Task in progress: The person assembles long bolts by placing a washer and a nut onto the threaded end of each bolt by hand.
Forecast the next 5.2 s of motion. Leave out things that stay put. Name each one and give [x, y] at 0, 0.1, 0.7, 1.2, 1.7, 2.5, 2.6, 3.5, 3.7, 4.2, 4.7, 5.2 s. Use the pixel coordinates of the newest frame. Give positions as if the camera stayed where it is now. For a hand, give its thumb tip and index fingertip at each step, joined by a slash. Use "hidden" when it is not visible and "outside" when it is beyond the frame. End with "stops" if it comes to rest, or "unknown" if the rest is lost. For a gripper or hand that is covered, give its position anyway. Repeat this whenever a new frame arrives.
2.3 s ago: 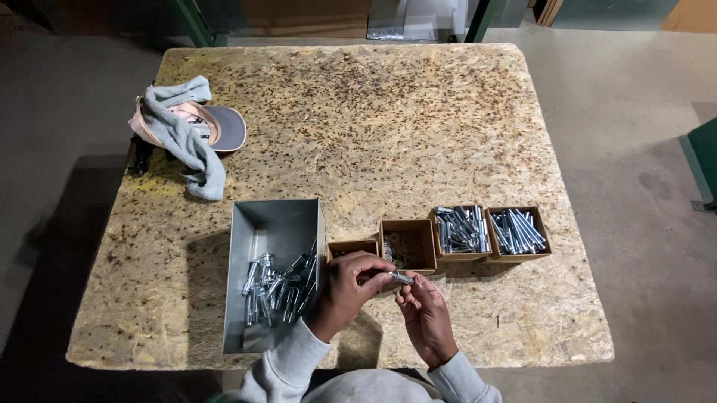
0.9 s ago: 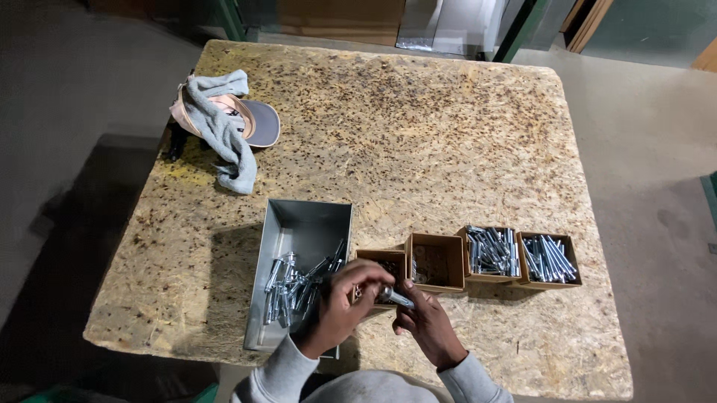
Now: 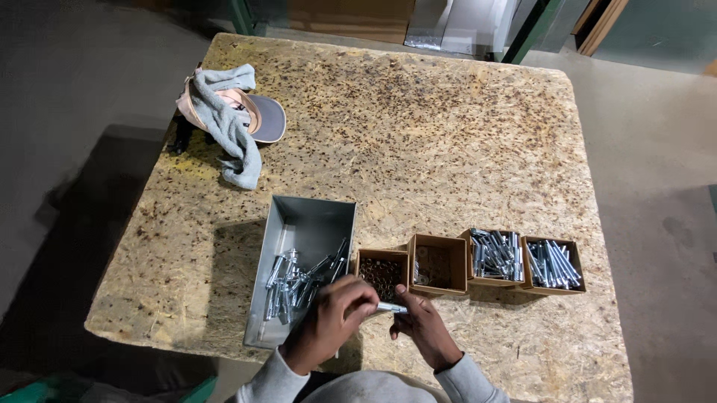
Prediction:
steel bolt with sleeve, washer and nut: [389, 307] [391, 318] [388, 330] [388, 336] [375, 327] [296, 341] stops
long steel bolt: hidden hidden hidden hidden hidden hidden hidden [526, 271] [525, 268] [512, 266] [534, 267] [525, 306]
steel sleeve tube: hidden hidden hidden hidden hidden hidden hidden hidden hidden [495, 253] [530, 265] [526, 303]
left hand: [375, 307]/[373, 307] [368, 320]/[376, 328] [367, 332]/[378, 320] [363, 344]/[368, 341] [347, 320]/[353, 313] [466, 268]/[474, 266] [483, 258]/[496, 248] [480, 247]/[495, 235] [482, 248]/[495, 236] [484, 250]/[493, 246] [488, 248]/[500, 237] [431, 270]/[429, 276]
right hand: [397, 290]/[398, 315] [391, 301]/[392, 321] [387, 309]/[378, 329] [382, 310]/[393, 336] [385, 314]/[390, 352] [529, 278]/[540, 272] [529, 277]/[537, 275] [542, 289]/[546, 284] [543, 287]/[546, 282] [512, 276]/[515, 268] [554, 281]/[547, 274] [538, 312]/[526, 306]

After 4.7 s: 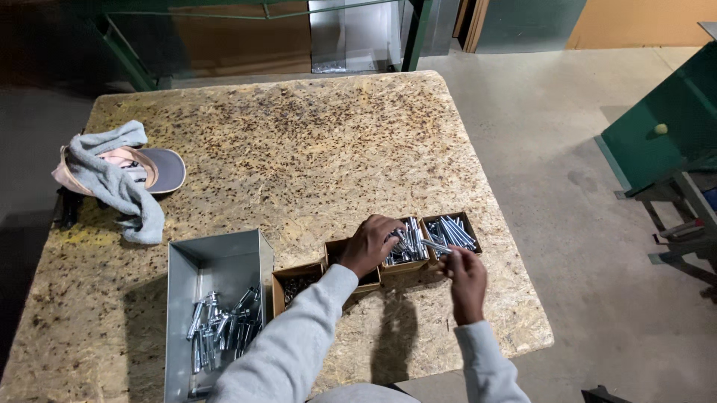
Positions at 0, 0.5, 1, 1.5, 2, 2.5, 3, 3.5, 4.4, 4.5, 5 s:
long steel bolt: [438, 246] [437, 283] [424, 297] [401, 295] [387, 302] [383, 305] [378, 304] [372, 302] [352, 304] [351, 304] [342, 301]
steel sleeve tube: [435, 245] [437, 280] [422, 296] [401, 295] [388, 303] hidden hidden hidden [353, 303] [352, 302] [342, 301]
flat metal washer: hidden hidden hidden [388, 291] [383, 300] [382, 301] [376, 301] [369, 299] [340, 309] [339, 309] [329, 302]
left hand: [397, 240]/[403, 228] [356, 275]/[356, 281] [352, 268]/[362, 274] [389, 286]/[391, 284] [375, 288]/[382, 277] [305, 294]/[314, 300] [308, 294]/[319, 292] [308, 299]/[317, 298] [334, 309]/[338, 305] [333, 309]/[336, 304] [321, 310]/[324, 290]
right hand: [456, 254]/[450, 249] [448, 285]/[437, 283] [433, 302]/[424, 291] [414, 299]/[406, 290] [396, 304]/[388, 297] [395, 307]/[389, 303] [391, 305]/[381, 297] [384, 302]/[375, 296] [370, 297]/[361, 294] [370, 296]/[360, 292] [362, 300]/[351, 293]

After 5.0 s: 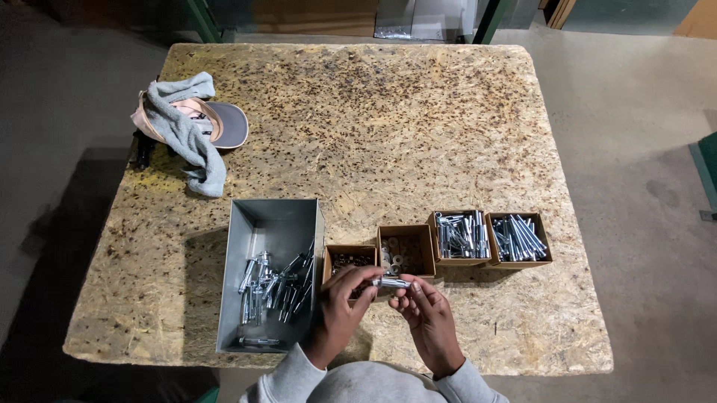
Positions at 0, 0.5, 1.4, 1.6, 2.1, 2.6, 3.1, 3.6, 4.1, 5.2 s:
long steel bolt: [393, 283] [391, 288] [385, 285] [384, 286] [380, 290] [373, 290] [371, 298] [347, 313] [259, 267] hidden
steel sleeve tube: [393, 283] [390, 288] [383, 284] [383, 286] [380, 290] [373, 290] [371, 298] [348, 314] [259, 267] hidden
flat metal washer: [380, 282] [374, 290] [365, 284] [367, 286] [363, 288] [359, 291] [348, 301] [337, 311] hidden hidden
small hex nut: [375, 282] [369, 290] [360, 285] [363, 286] hidden hidden hidden [333, 310] hidden hidden
left hand: [373, 289]/[379, 270] [367, 288]/[367, 286] [364, 287]/[357, 277] [363, 290]/[362, 287] [363, 287]/[361, 287] [346, 297]/[357, 287] [357, 309]/[354, 305] [340, 324]/[338, 303] [270, 267]/[264, 253] [469, 233]/[470, 225]
right hand: [413, 286]/[402, 276] [414, 285]/[401, 278] [409, 288]/[397, 277] [410, 283]/[394, 278] [398, 287]/[388, 286] [392, 289]/[379, 283] [389, 289]/[372, 294] [363, 303]/[370, 332] [470, 261]/[467, 251] [510, 238]/[515, 239]

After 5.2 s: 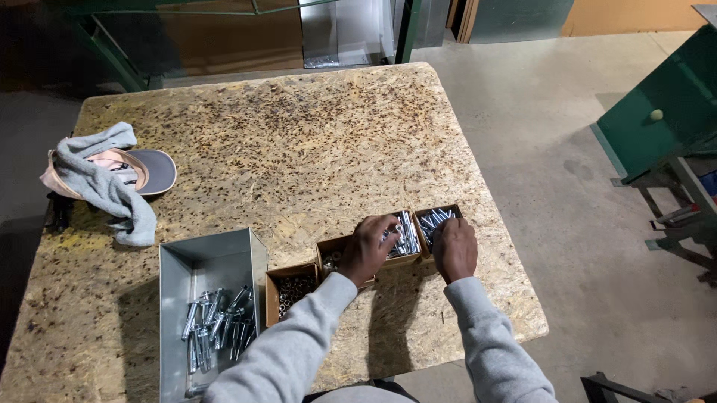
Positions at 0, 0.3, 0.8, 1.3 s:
long steel bolt: hidden [438, 231] [381, 265] [380, 298]
steel sleeve tube: [391, 232] [373, 235] [364, 263] [374, 293]
left hand: [398, 234]/[397, 227] [377, 238]/[383, 233] [358, 263]/[366, 262] [377, 296]/[384, 284]
right hand: [438, 232]/[444, 232] [436, 237]/[441, 232] [394, 267]/[386, 263] [382, 304]/[380, 301]

